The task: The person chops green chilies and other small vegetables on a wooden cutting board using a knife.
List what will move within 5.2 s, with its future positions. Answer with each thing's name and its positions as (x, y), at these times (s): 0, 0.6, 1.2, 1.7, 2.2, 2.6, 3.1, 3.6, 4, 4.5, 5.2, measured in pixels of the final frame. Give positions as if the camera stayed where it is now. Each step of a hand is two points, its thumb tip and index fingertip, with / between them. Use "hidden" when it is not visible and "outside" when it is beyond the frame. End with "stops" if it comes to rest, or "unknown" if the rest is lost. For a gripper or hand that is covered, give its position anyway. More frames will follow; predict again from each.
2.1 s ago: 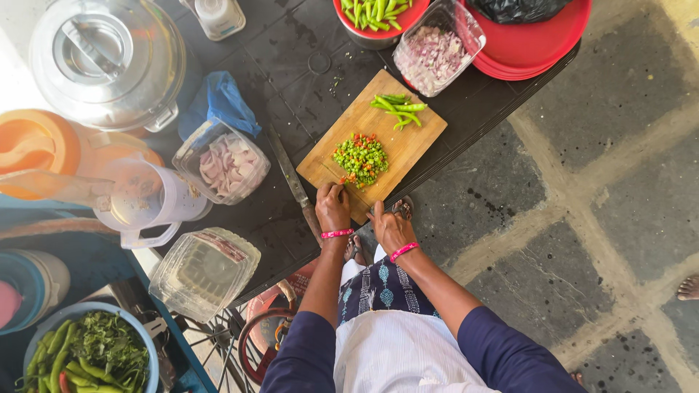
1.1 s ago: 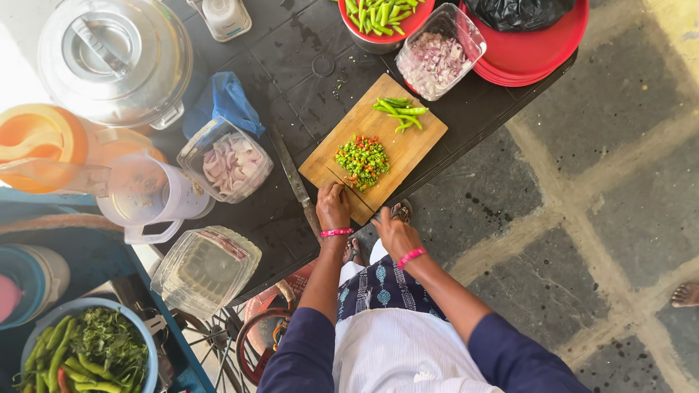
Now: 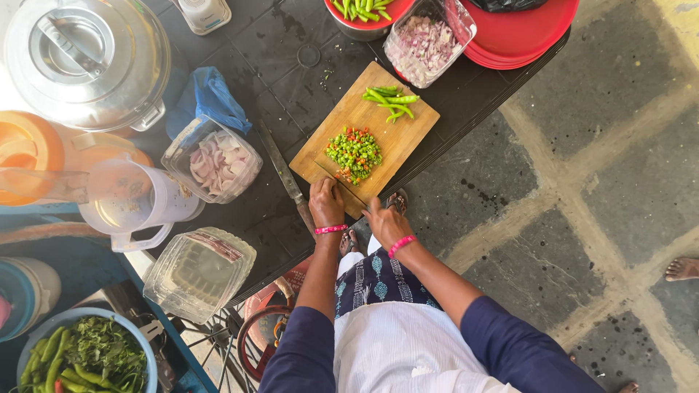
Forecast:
kitchen knife with dark blade: (353, 195) (354, 197) (368, 207) (353, 201) (354, 197) (361, 216) (347, 195) (369, 208) (354, 210) (362, 199) (343, 195)
left hand: (334, 187)/(333, 185) (334, 191)/(333, 185) (337, 187)/(334, 183) (335, 186)/(332, 184) (332, 187)/(332, 182) (330, 186)/(323, 180) (328, 182)/(322, 178) (332, 183)/(325, 179) (312, 159)/(309, 156) (341, 138)/(340, 124) (359, 102)/(369, 94)
right hand: (365, 211)/(378, 209) (364, 219)/(377, 213) (392, 234)/(405, 229) (364, 218)/(374, 213) (365, 220)/(379, 214) (376, 234)/(390, 228) (359, 216)/(372, 211) (385, 229)/(400, 220) (375, 224)/(387, 217) (376, 215)/(389, 209) (371, 182)/(380, 169)

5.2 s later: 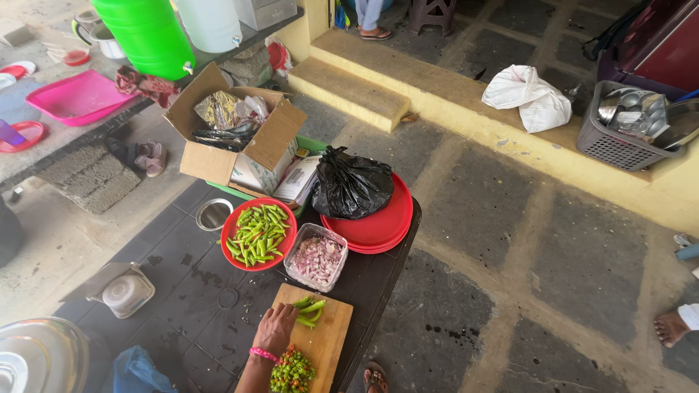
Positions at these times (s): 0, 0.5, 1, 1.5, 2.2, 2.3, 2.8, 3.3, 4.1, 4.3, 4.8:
kitchen knife with dark blade: outside outside outside (337, 390) outside outside (323, 390) outside outside outside outside
small bunch of green chilies: (298, 307) (289, 318) outside outside outside outside outside outside stops
left hand: (290, 321)/(296, 310) (283, 322)/(282, 316) outside outside outside outside outside outside stops
right hand: outside/(335, 373) outside/(341, 391) outside outside outside outside outside outside outside outside outside

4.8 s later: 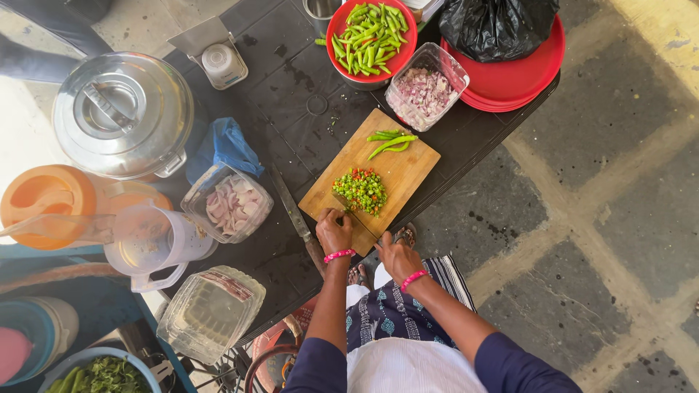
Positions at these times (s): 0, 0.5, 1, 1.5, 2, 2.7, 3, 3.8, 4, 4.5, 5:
kitchen knife with dark blade: (366, 228) (359, 223) (364, 226) (377, 238) (367, 225) (363, 226) (370, 236) (374, 234) (359, 228) (361, 229) (374, 235)
right hand: (376, 247)/(388, 244) (370, 243)/(383, 240) (375, 245)/(388, 241) (394, 261)/(406, 254) (376, 244)/(389, 241) (372, 243)/(385, 240) (380, 252)/(393, 248) (387, 256)/(399, 251) (369, 245)/(382, 241) (372, 246)/(385, 241) (385, 253)/(399, 250)

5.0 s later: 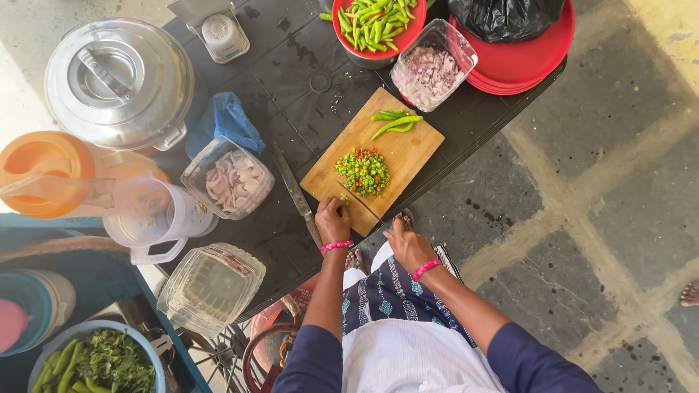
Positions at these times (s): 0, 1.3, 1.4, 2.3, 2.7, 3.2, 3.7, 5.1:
kitchen knife with dark blade: (376, 216) (358, 204) (360, 206) (379, 217) (369, 217) (359, 210) (361, 211) (379, 220)
right hand: (387, 235)/(400, 232) (370, 221)/(384, 217) (371, 222)/(385, 219) (393, 238)/(406, 231) (382, 231)/(393, 228) (370, 227)/(383, 223) (372, 227)/(386, 223) (391, 240)/(403, 234)

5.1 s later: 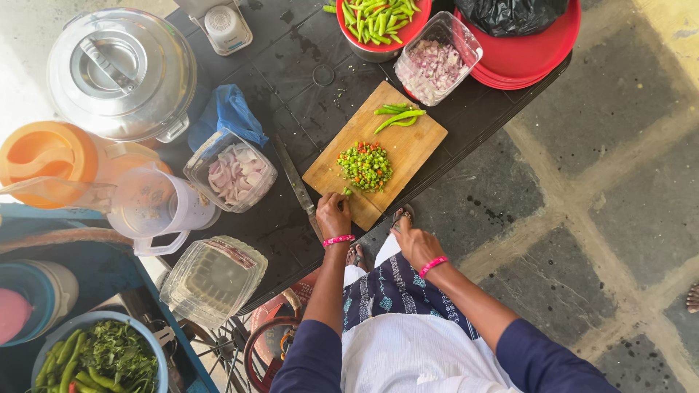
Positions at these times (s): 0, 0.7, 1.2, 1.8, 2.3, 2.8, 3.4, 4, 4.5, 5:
kitchen knife with dark blade: (381, 212) (371, 209) (382, 215) (373, 210) (369, 208) (360, 206) (377, 215) (380, 219) (375, 228) (358, 212)
right hand: (392, 232)/(405, 226) (383, 227)/(395, 220) (396, 237)/(410, 232) (385, 232)/(397, 226) (379, 227)/(391, 223) (370, 223)/(383, 218) (388, 234)/(400, 229) (393, 240)/(407, 236) (386, 241)/(398, 234) (369, 230)/(381, 224)

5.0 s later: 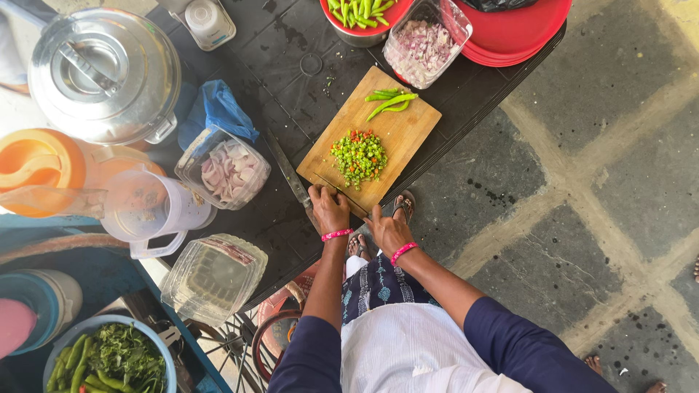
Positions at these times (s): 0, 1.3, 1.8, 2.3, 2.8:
kitchen knife with dark blade: (354, 204) (369, 209) (364, 192) (378, 139) (416, 132)
left hand: (339, 194)/(333, 193) (323, 162)/(321, 159) (307, 202)/(306, 200) (315, 213)/(315, 210) (366, 162)/(366, 159)
right hand: (365, 222)/(377, 215) (384, 225)/(394, 219) (377, 211)/(389, 203) (397, 158)/(398, 142) (438, 164)/(437, 153)

